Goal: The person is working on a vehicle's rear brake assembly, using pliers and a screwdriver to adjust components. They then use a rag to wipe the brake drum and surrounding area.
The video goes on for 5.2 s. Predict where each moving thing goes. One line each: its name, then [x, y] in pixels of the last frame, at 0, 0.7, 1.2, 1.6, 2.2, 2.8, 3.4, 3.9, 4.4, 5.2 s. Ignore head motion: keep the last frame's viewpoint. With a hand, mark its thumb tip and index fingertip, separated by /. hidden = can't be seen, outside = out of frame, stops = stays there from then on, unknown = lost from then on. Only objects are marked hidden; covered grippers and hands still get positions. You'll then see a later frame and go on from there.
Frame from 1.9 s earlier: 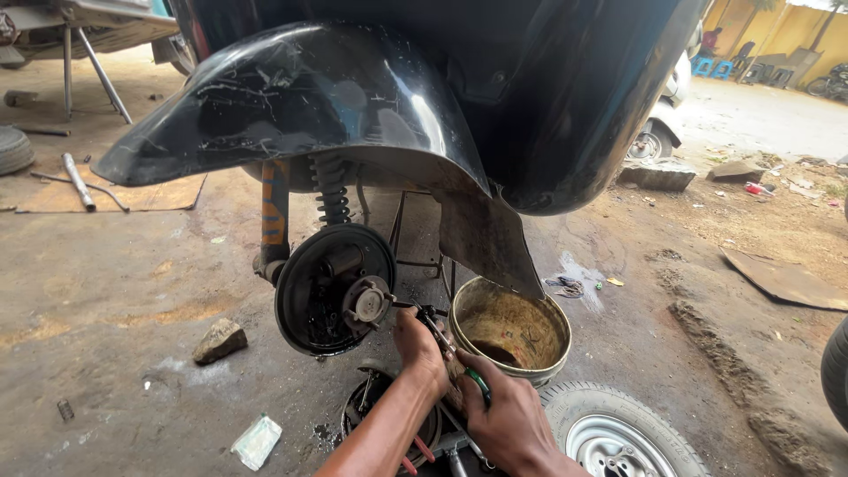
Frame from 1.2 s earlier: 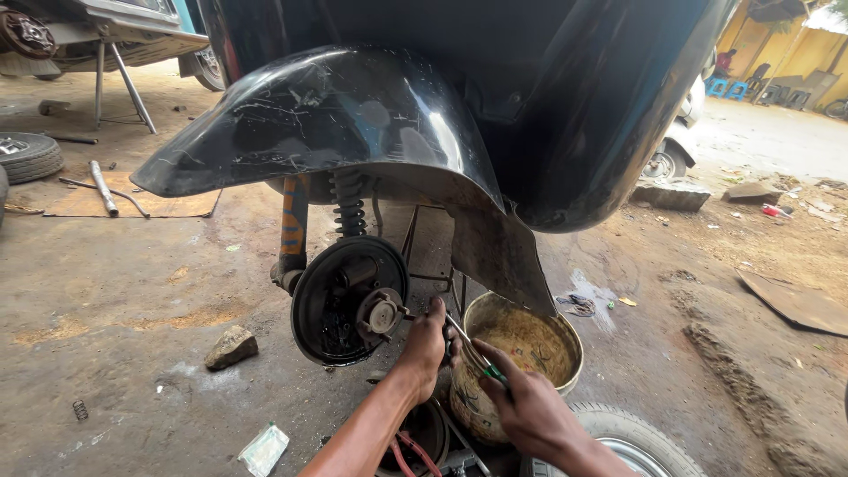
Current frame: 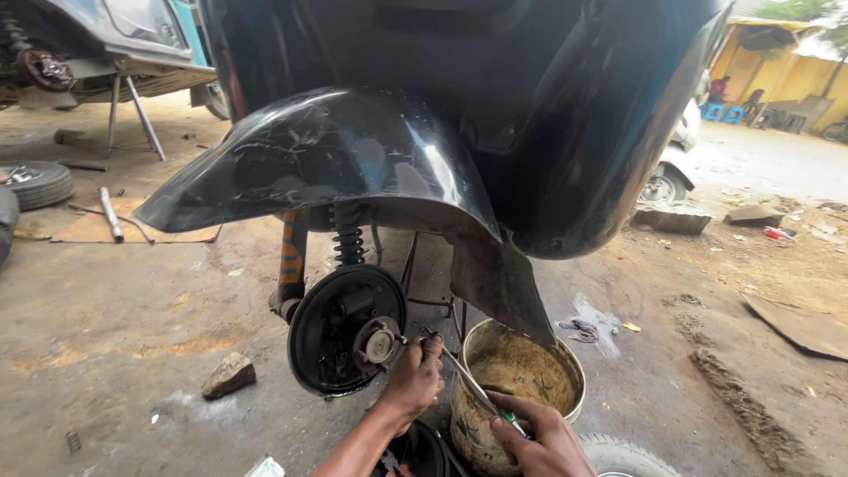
green-handled screwdriver: [488, 401] [490, 397] [497, 377] [507, 377] [505, 377] [497, 394] [472, 401] [475, 384] [477, 367] [478, 375]
small dark metal brake part: [429, 346] [455, 357] [455, 349] [443, 355] [431, 369] [433, 389] [446, 383] [451, 367] [457, 361] [444, 368]
left hand: [438, 336]/[428, 343] [460, 342]/[472, 359] [462, 358]/[438, 328] [447, 363]/[431, 364] [429, 331]/[435, 363] [448, 344]/[440, 354] [409, 354]/[441, 371] [413, 340]/[437, 355] [434, 324]/[455, 352] [434, 333]/[452, 356]
right hand: [494, 420]/[489, 393] [493, 407]/[487, 370] [509, 405]/[504, 370] [536, 405]/[510, 375] [529, 401]/[509, 372] [521, 408]/[502, 394] [497, 429]/[472, 370] [500, 419]/[467, 358] [487, 386]/[473, 346] [495, 391]/[477, 362]

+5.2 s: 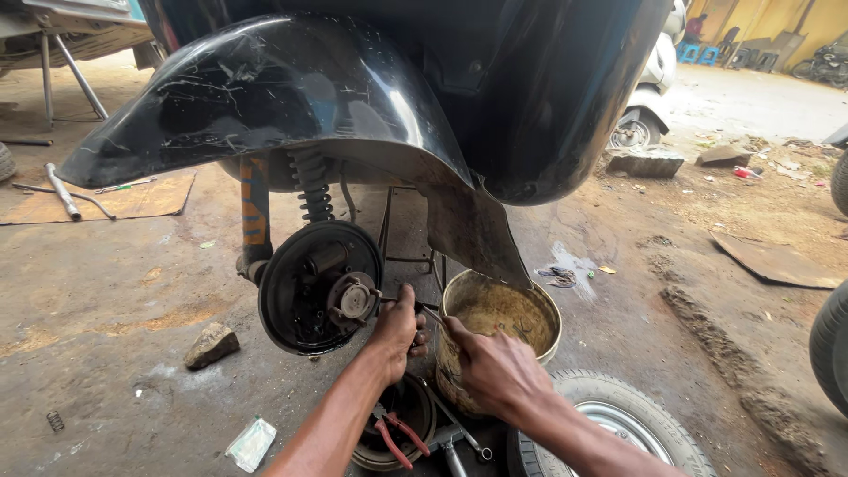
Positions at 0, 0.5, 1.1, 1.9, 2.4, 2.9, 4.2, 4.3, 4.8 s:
green-handled screwdriver: [448, 326] [470, 354] [468, 369] [484, 409] [487, 433] [465, 402] [490, 410] [492, 417] [483, 396]
small dark metal brake part: [415, 322] [413, 350] [414, 359] [422, 420] [424, 446] [413, 387] [430, 427] [434, 433] [420, 397]
left hand: [403, 288]/[422, 310] [428, 354]/[403, 341] [415, 367]/[402, 370] [430, 432]/[415, 444] [426, 472]/[411, 469] [419, 396]/[400, 370] [428, 449]/[407, 453] [438, 461]/[420, 456] [423, 421]/[409, 420]
right hand: [464, 340]/[447, 313] [502, 368]/[467, 343] [501, 386]/[468, 360] [522, 409]/[480, 393] [521, 436]/[476, 424] [506, 425]/[466, 381] [527, 415]/[486, 403] [526, 417]/[487, 406] [519, 408]/[481, 392]

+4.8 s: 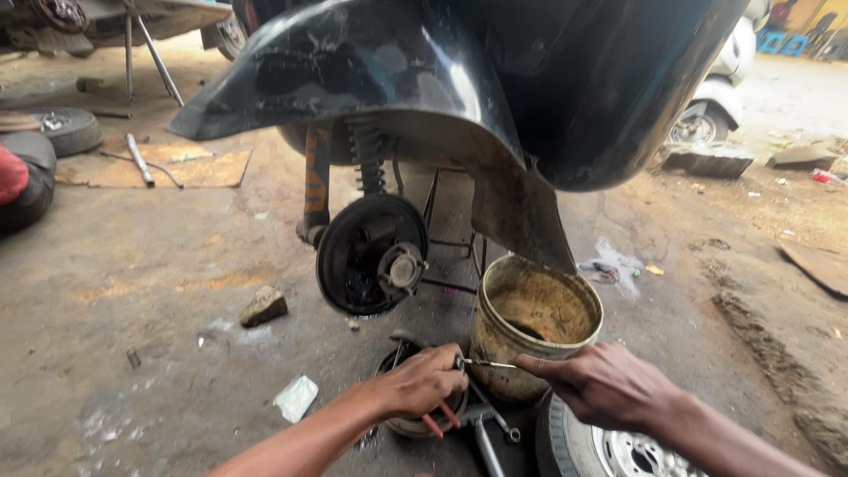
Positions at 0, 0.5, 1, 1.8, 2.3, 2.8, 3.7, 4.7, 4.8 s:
green-handled screwdriver: [518, 367] [517, 377] [519, 409] [514, 345] [514, 358] [511, 357] [501, 347] [501, 343] [505, 339]
small dark metal brake part: [458, 363] [463, 379] [473, 415] [322, 375] [379, 388] [384, 373] [416, 338] [432, 333] [435, 330]
left hand: [460, 384]/[447, 382] [464, 397]/[448, 401] [445, 437]/[442, 425] [334, 343]/[337, 351] [388, 373]/[388, 376] [394, 360]/[394, 366] [415, 326]/[416, 331] [428, 321]/[424, 333] [429, 318]/[426, 334]
right hand: [553, 380]/[516, 364] [549, 381]/[516, 370] [550, 396]/[512, 398] [533, 359]/[512, 344] [516, 371]/[500, 354] [513, 372]/[502, 353] [507, 362]/[497, 343] [511, 352]/[509, 346] [509, 353]/[510, 348]

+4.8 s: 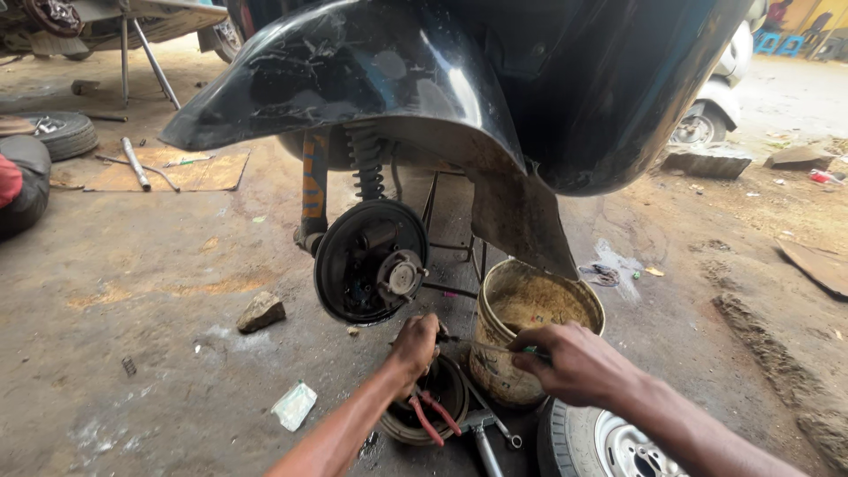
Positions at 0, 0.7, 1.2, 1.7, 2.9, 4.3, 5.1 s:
green-handled screwdriver: [510, 350] [495, 345] [493, 349] [490, 364] [493, 358] [511, 335] [505, 338]
small dark metal brake part: [437, 338] [437, 326] [437, 327] [437, 328] hidden [453, 280] hidden
left hand: [431, 325]/[427, 343] [426, 314]/[425, 335] [424, 306]/[437, 326] [423, 321]/[428, 339] [433, 312]/[427, 320] [441, 270]/[445, 283] [436, 270]/[445, 277]
right hand: [515, 364]/[516, 359] [511, 353]/[509, 351] [515, 366]/[511, 352] [507, 383]/[498, 372] [504, 372]/[500, 360] [513, 347]/[511, 328] [502, 347]/[500, 323]

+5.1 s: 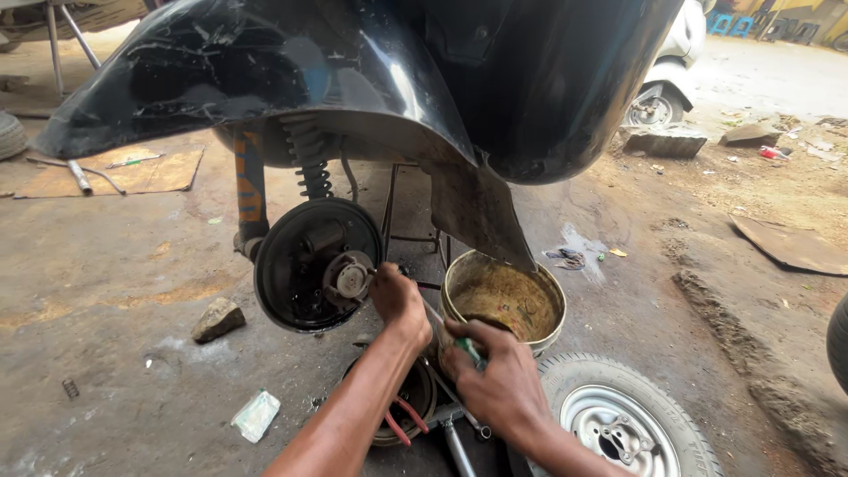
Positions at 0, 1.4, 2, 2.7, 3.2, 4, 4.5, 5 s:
green-handled screwdriver: [456, 341] [451, 301] [453, 317] [455, 320] [453, 321] [457, 327] [485, 330] [499, 356]
small dark metal brake part: hidden [445, 311] [437, 299] [439, 301] [439, 295] [432, 307] [427, 315] [432, 350]
left hand: [389, 267]/[399, 274] [425, 284]/[446, 304] [411, 277]/[436, 292] [412, 279]/[443, 296] [411, 272]/[443, 292] [404, 284]/[435, 312] [437, 305]/[435, 331] [437, 362]/[427, 368]
right hand: [451, 351]/[451, 324] [458, 308]/[459, 306] [466, 318]/[458, 328] [463, 320]/[462, 319] [460, 328]/[455, 330] [462, 337]/[467, 338] [491, 338]/[495, 346] [510, 369]/[518, 373]

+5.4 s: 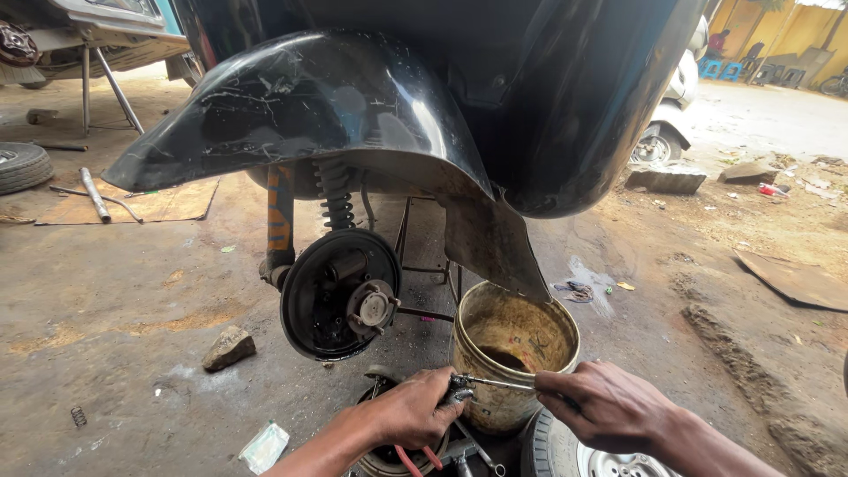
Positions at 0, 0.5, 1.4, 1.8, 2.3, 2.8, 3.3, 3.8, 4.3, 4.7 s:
green-handled screwdriver: [526, 387] [516, 369] [390, 282] [379, 284] [370, 286] [378, 280] [415, 275] [418, 256] [421, 245] [435, 297]
small dark metal brake part: [458, 388] [445, 355] hidden hidden hidden hidden hidden hidden hidden hidden
left hand: [462, 409]/[453, 402] [455, 371]/[444, 358] [358, 250]/[350, 233] [359, 252]/[350, 237] [362, 253]/[352, 235] [363, 251]/[352, 234] [358, 246]/[348, 231] [361, 253]/[350, 230] stops
right hand: [542, 400]/[552, 410] [529, 380]/[530, 380] [393, 288]/[384, 303] [381, 298]/[371, 311] [373, 296]/[365, 301] [385, 297]/[378, 310] [413, 277]/[410, 286] [421, 262]/[429, 271] [420, 249]/[416, 267] [437, 301]/[444, 310]

